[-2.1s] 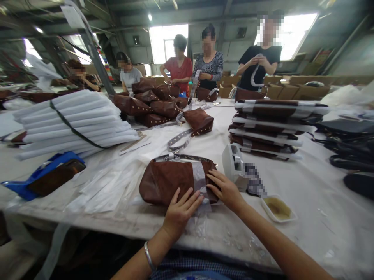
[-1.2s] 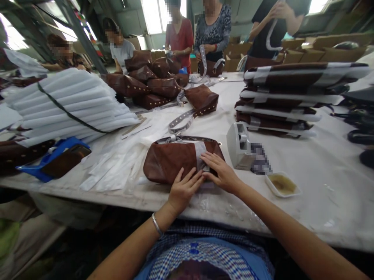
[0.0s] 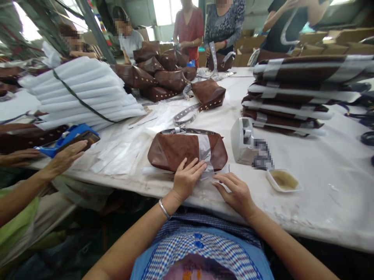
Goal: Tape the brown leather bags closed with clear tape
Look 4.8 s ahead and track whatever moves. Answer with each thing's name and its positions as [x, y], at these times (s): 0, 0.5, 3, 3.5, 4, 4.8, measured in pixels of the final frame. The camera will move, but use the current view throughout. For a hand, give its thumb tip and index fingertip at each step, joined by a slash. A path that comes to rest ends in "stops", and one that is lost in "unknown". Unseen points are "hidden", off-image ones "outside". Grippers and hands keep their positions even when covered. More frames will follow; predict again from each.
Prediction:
right hand: [216, 184]/[213, 178] [210, 176]/[208, 178] [188, 135]/[183, 132] [197, 138]/[186, 137] [192, 137]/[189, 136] [217, 169]/[211, 162]

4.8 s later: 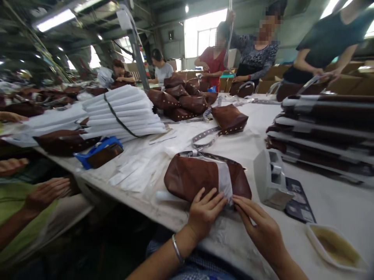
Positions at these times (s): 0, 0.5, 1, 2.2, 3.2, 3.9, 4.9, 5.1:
brown leather bag with white wrapping: [206, 177] [204, 179] [212, 182] [206, 181] stops
left hand: [220, 206]/[227, 199] [219, 206]/[226, 198] [220, 208]/[226, 200] [221, 210]/[229, 202] [224, 213]/[224, 207] [223, 201]/[220, 195] [226, 207]/[229, 203] [223, 208]/[229, 201]
right hand: [238, 208]/[231, 199] [240, 230]/[220, 220] unknown

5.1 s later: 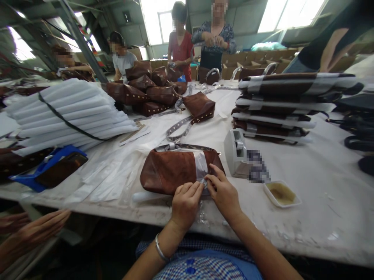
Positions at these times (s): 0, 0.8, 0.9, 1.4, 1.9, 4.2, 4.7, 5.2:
left hand: [200, 191]/[204, 184] [205, 200]/[208, 187] [205, 200]/[208, 187] [205, 201]/[207, 187] [203, 200]/[208, 187] [198, 199]/[207, 187] [199, 199]/[208, 187] [201, 201]/[207, 187]
right hand: [210, 180]/[205, 178] [249, 153]/[246, 156] [245, 151]/[242, 156] [248, 161]/[246, 161] [245, 174]/[243, 179] unknown

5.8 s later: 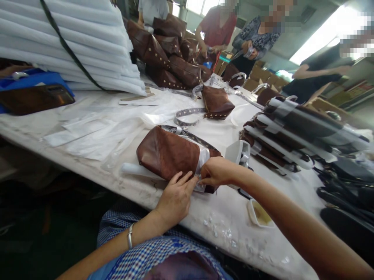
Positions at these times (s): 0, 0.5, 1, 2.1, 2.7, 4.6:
brown leather bag with white wrapping: [175, 157] [178, 158] [181, 160] [186, 161] [195, 162] [166, 153]
left hand: [186, 194]/[199, 179] [189, 196]/[202, 185] [189, 195]/[202, 185] [143, 168]/[159, 163] [159, 177]/[172, 168] [135, 172]/[140, 159]

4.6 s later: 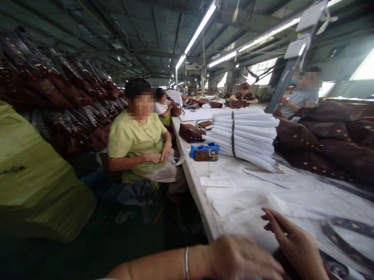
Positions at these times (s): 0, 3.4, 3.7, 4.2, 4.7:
long translucent white wrapping strip: hidden [253, 218] [251, 217] [256, 209] [253, 206]
right hand: [270, 218]/[267, 210] [263, 215]/[258, 221] [264, 215]/[257, 218] [269, 214]/[261, 213] [268, 212]/[264, 224]

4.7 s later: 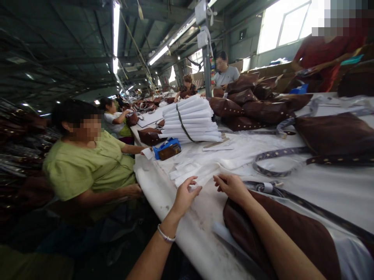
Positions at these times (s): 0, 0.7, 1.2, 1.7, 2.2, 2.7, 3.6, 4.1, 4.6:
brown leather bag with white wrapping: [286, 231] [286, 231] [286, 231] [308, 257] [296, 246] [297, 245] [289, 179] [257, 162] [261, 158]
long translucent white wrapping strip: [206, 177] [220, 203] [250, 209] [261, 217] outside outside outside [260, 273] [239, 255]
left hand: [201, 186]/[198, 178] [225, 230]/[223, 212] [261, 254]/[274, 257] [248, 252]/[264, 251] [247, 248]/[263, 245] [245, 245]/[266, 247] [237, 199]/[245, 182] [234, 188]/[230, 167] [233, 187]/[230, 166]
right hand: [213, 177]/[215, 186] [216, 177]/[218, 179] [227, 171]/[227, 165] [233, 172]/[235, 169] outside outside outside outside outside

